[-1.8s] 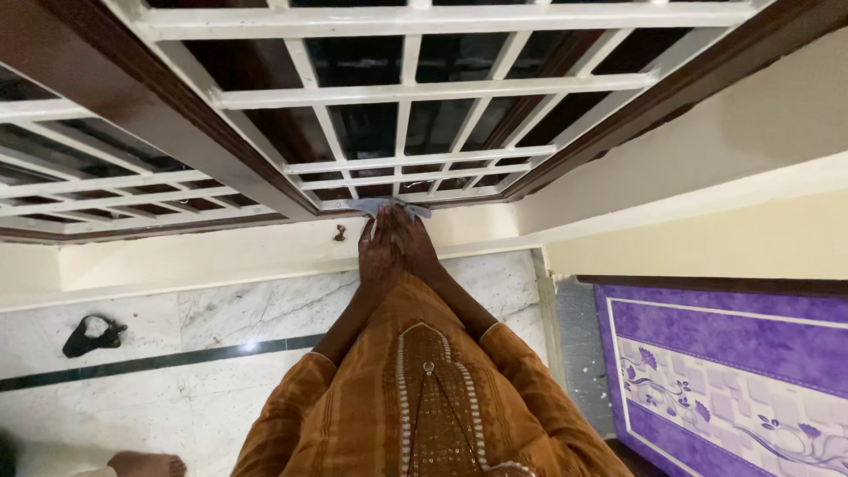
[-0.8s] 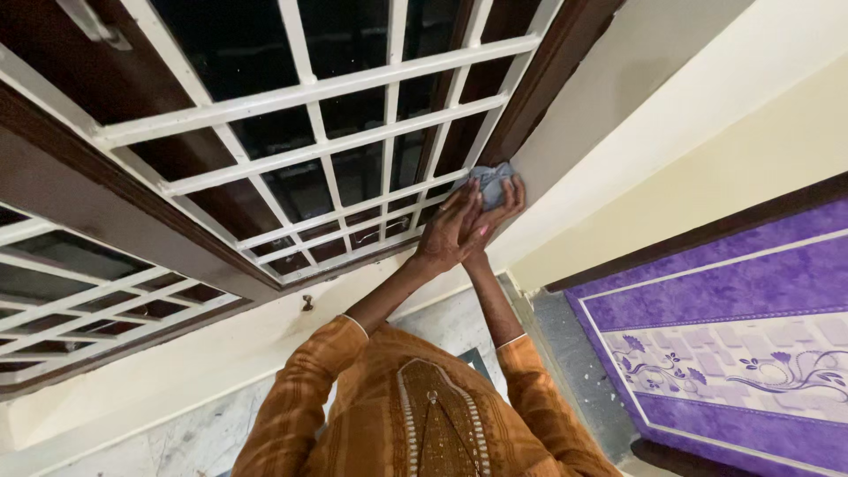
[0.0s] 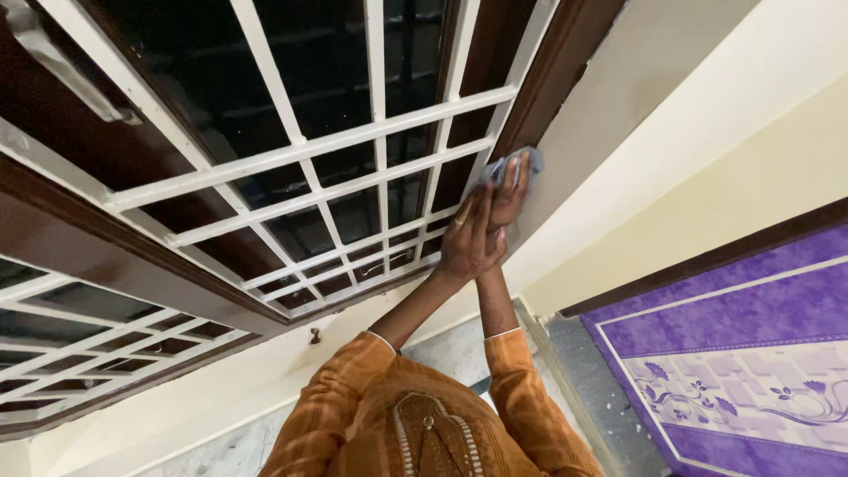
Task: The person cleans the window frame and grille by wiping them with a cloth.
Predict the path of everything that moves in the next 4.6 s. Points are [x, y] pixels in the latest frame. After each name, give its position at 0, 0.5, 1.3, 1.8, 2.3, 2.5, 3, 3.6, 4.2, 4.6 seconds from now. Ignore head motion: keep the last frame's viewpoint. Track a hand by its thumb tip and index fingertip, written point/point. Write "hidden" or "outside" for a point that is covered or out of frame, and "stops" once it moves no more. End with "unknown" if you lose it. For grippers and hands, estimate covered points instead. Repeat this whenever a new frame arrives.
light blue-grey cloth: [511, 167] [521, 174] [513, 183] [496, 238] [563, 79] [545, 142] [494, 250] [511, 225] [509, 249] [505, 250]
left hand: [503, 232]/[487, 188] [509, 188]/[497, 144] [525, 171]/[481, 122] [528, 173]/[484, 121] [548, 199]/[493, 127] [542, 188]/[493, 126] [519, 193]/[507, 145] [503, 205]/[491, 160] [525, 196]/[516, 146] [498, 262]/[486, 226]
right hand: [494, 179]/[517, 165] [504, 180]/[529, 162] [451, 198]/[480, 175] [465, 242]/[489, 229] [502, 141]/[531, 114] [485, 166]/[512, 142] [476, 256]/[495, 239] [470, 235]/[502, 217] [492, 255]/[504, 232] [508, 246]/[530, 241]

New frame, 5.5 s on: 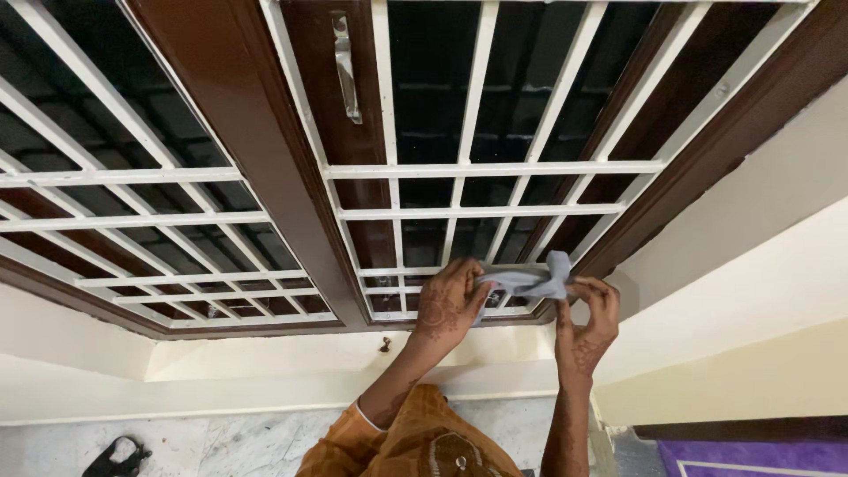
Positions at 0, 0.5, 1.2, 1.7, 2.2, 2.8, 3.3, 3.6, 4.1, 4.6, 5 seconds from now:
light blue-grey cloth: [526, 280] [531, 205] [380, 215] [354, 214] [431, 218] [535, 203] [554, 248] [556, 246] [486, 235] [465, 235] [420, 227]
left hand: [490, 283]/[479, 275] [517, 238]/[515, 200] [355, 240]/[349, 223] [357, 243]/[334, 221] [424, 246]/[425, 228] [541, 230]/[549, 201] [429, 226]/[405, 206] [433, 222]/[406, 205] [426, 245]/[409, 208] [495, 303]/[490, 265] [444, 266]/[437, 229]
right hand: [562, 298]/[571, 288] [548, 222]/[548, 207] [400, 235]/[385, 223] [371, 231]/[360, 223] [456, 237]/[442, 234] [556, 219]/[554, 201] [580, 222]/[572, 205] [571, 227]/[577, 221] [488, 244]/[505, 206] [482, 237]/[478, 209] [444, 255]/[446, 222]

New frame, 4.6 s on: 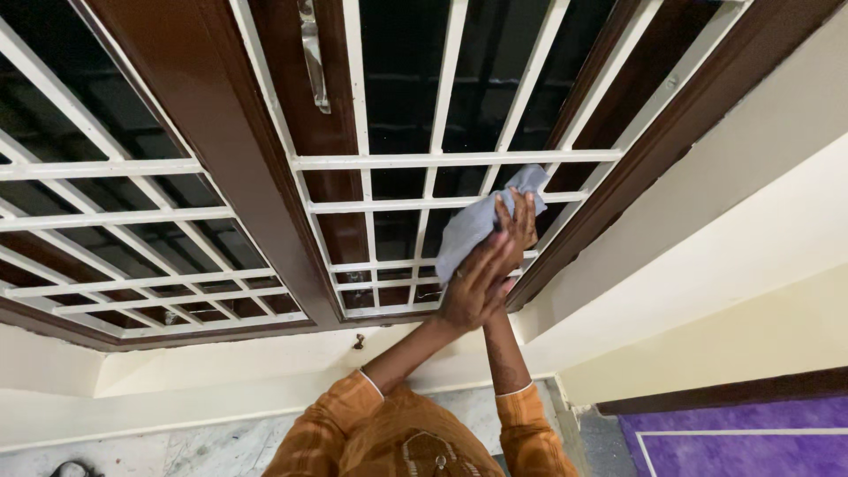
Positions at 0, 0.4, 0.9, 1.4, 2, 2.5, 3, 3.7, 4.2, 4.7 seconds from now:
light blue-grey cloth: [482, 220] [443, 210] [391, 219] [387, 224] [393, 220] [394, 221] [397, 227] [396, 220] [393, 223] [399, 205]
left hand: [513, 285]/[512, 248] [465, 250]/[460, 213] [386, 231]/[390, 203] [370, 232]/[368, 232] [397, 225]/[386, 201] [387, 212]/[380, 204] [379, 250]/[388, 222] [385, 228]/[387, 188] [416, 257]/[385, 213] [424, 218]/[396, 194]
right hand: [499, 222]/[497, 194] [468, 238]/[470, 206] [418, 229]/[411, 208] [412, 231]/[407, 215] [413, 230]/[417, 214] [421, 220]/[423, 201] [426, 241]/[427, 212] [418, 223]/[422, 199] [423, 249]/[424, 219] [429, 218]/[428, 189]

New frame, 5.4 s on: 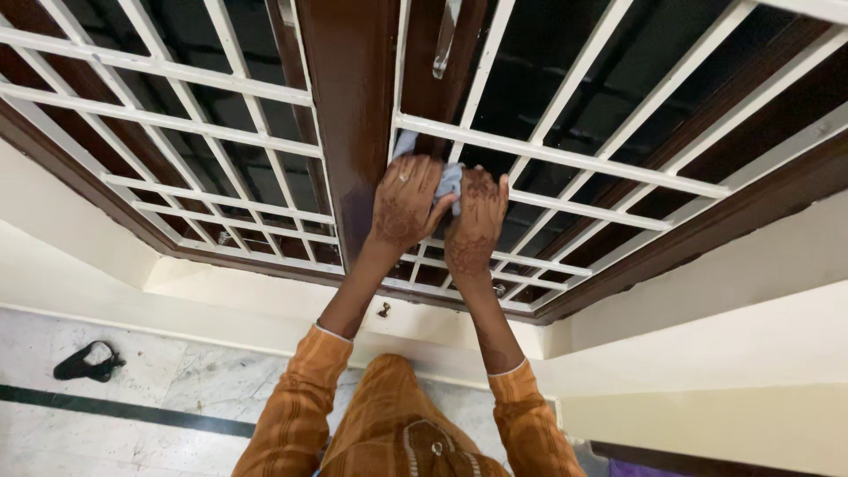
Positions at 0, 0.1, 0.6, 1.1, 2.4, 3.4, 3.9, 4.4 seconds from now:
light blue-grey cloth: [437, 178] [429, 190] [425, 222] [445, 230] [460, 223] [455, 245] [465, 228] [470, 225]
left hand: [459, 197]/[439, 165] [453, 209]/[437, 173] [428, 245]/[421, 218] [455, 199]/[444, 209] [459, 190]/[450, 197] [452, 200]/[448, 210] [458, 182]/[444, 191] [463, 179]/[454, 185]
right hand: [463, 197]/[466, 171] [465, 211]/[459, 178] [441, 247]/[445, 226] [421, 246]/[434, 244] [428, 255]/[444, 244] [430, 256]/[438, 242] [436, 257]/[440, 247] [438, 258]/[440, 248]

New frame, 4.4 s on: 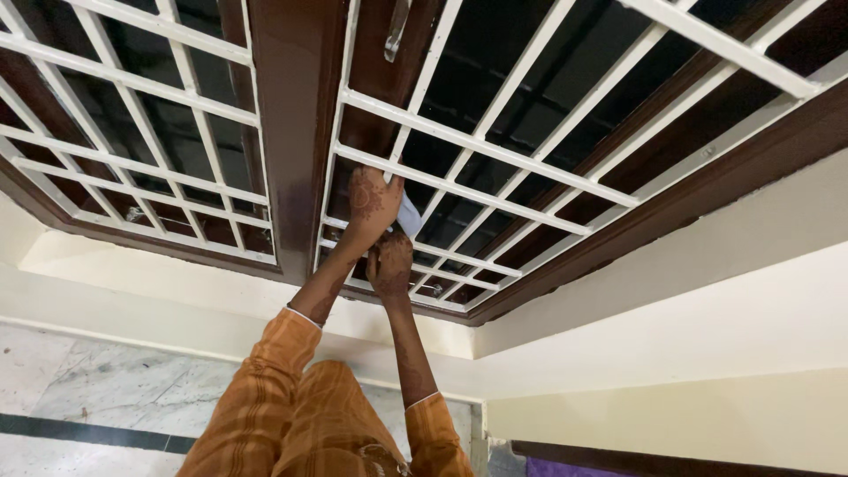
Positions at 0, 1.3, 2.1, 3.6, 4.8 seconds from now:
light blue-grey cloth: [407, 215] [380, 233] [381, 234] [328, 249] [265, 236]
left hand: [403, 169]/[394, 174] [367, 225]/[360, 209] [368, 227]/[361, 207] [311, 265]/[319, 253] [305, 241]/[252, 226]

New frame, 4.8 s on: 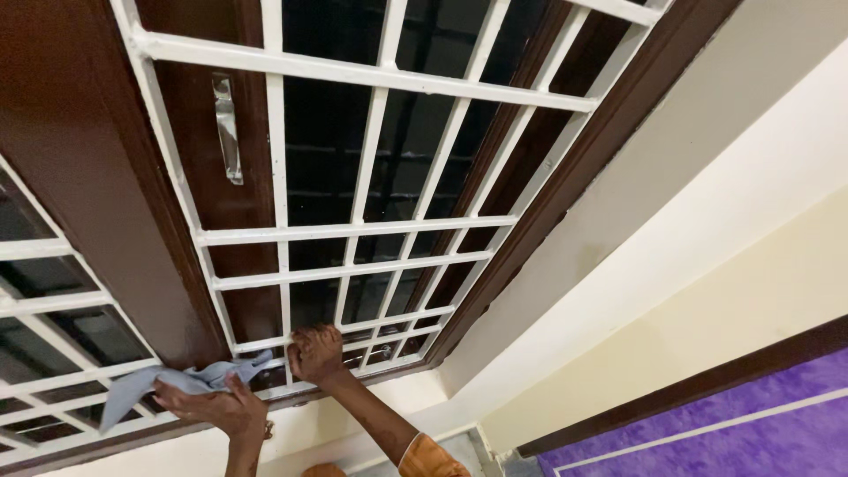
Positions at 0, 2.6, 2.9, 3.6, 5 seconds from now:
light blue-grey cloth: [183, 382] hidden [201, 317] [195, 379] [189, 355]

